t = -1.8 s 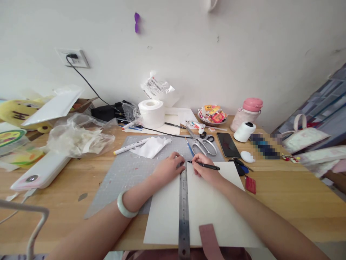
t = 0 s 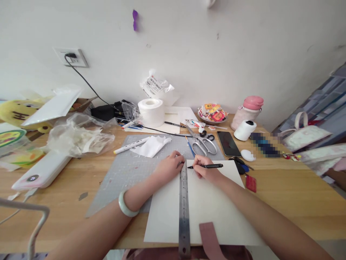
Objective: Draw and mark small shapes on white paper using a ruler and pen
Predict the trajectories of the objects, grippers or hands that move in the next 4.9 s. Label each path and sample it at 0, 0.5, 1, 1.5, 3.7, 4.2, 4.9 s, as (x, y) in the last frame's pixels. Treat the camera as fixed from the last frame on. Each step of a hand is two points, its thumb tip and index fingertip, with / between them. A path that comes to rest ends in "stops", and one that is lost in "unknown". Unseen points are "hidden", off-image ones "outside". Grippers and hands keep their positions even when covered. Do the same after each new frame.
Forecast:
black pen: (206, 166) (206, 166) (206, 167) (205, 163) hidden hidden (190, 191)

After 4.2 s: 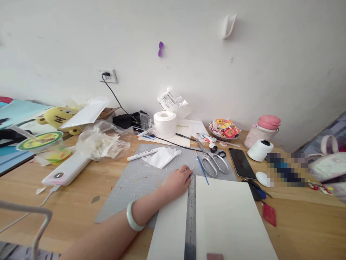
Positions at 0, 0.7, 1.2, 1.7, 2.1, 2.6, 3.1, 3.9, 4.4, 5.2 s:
black pen: hidden (198, 212) (197, 215) (202, 208) (213, 205) (214, 201) (216, 199) stops
steel ruler: (191, 220) (191, 224) (195, 227) (213, 229) (224, 229) (229, 207) (226, 193) (228, 195) stops
blue pencil: (202, 168) (202, 168) (202, 168) (202, 168) (202, 168) (202, 168) (202, 168) (202, 168) (197, 169) (195, 167)
left hand: (189, 178)/(192, 174) (188, 178)/(190, 178) (189, 182)/(183, 190) (189, 183)/(185, 189) (189, 183)/(185, 187) (189, 183)/(187, 184) (193, 191)/(187, 182) (198, 194)/(191, 181) (198, 190)/(196, 187) (194, 189)/(191, 183)

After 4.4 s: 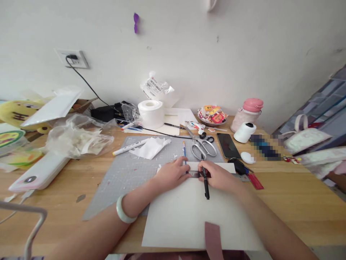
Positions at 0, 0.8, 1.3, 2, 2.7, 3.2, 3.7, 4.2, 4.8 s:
black pen: (205, 179) (206, 179) (206, 178) (206, 179) (211, 169) (206, 161) (204, 163) (204, 163) (210, 160)
right hand: (203, 179)/(201, 174) (207, 180)/(202, 175) (206, 179)/(202, 175) (207, 179)/(202, 175) (201, 161)/(199, 162) (195, 162)/(197, 164) (194, 165)/(196, 167) (193, 166)/(196, 168) (200, 164)/(204, 166)

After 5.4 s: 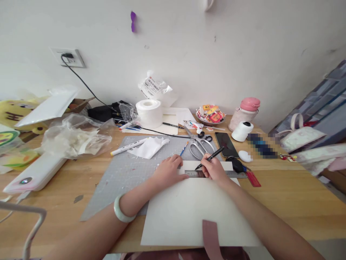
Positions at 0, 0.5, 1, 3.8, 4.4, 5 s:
black pen: (210, 158) (214, 156) (212, 176) (206, 175) (208, 169) (217, 164)
steel ruler: (216, 174) (216, 174) (214, 174) (199, 202) stops
left hand: (187, 176)/(181, 168) (187, 176)/(181, 168) (187, 176)/(182, 167) (182, 168)/(180, 169) (184, 174)/(186, 169) (187, 175)/(189, 168)
right hand: (201, 162)/(204, 164) (204, 156)/(204, 159) (208, 180)/(207, 173) (195, 162)/(194, 167) (197, 160)/(196, 165) (206, 152)/(199, 154)

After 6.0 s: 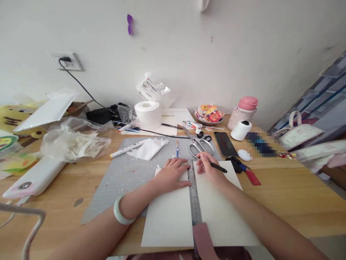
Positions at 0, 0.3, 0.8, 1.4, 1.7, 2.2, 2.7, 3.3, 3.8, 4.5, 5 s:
left hand: (190, 185)/(190, 168) (190, 185)/(190, 168) (190, 185)/(191, 168) (190, 185)/(190, 168) (190, 185)/(191, 168) (190, 185)/(191, 168) (189, 179)/(188, 164) (183, 170)/(184, 162) (191, 198)/(197, 178) (198, 216)/(203, 184) (200, 207)/(201, 180)
right hand: (201, 154)/(196, 158) (199, 155)/(199, 163) (199, 163)/(203, 166) (198, 164)/(202, 166) (197, 162)/(202, 164) (195, 158)/(200, 161) (197, 156)/(197, 158) (197, 158)/(194, 160) (200, 154)/(198, 158) (202, 153)/(200, 154) (201, 154)/(197, 156)

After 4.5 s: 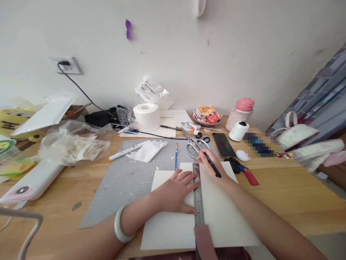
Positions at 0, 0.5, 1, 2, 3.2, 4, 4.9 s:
black pen: (211, 164) (211, 167) (215, 162) (211, 163) (212, 165) (212, 164) (216, 157)
left hand: (197, 217)/(202, 184) (199, 208)/(200, 181) stops
right hand: (201, 154)/(199, 155) (199, 155)/(196, 157) (199, 158)/(201, 159) (198, 161)/(200, 163) (199, 168)/(200, 168) (199, 169)/(199, 169) (199, 159)/(204, 163)

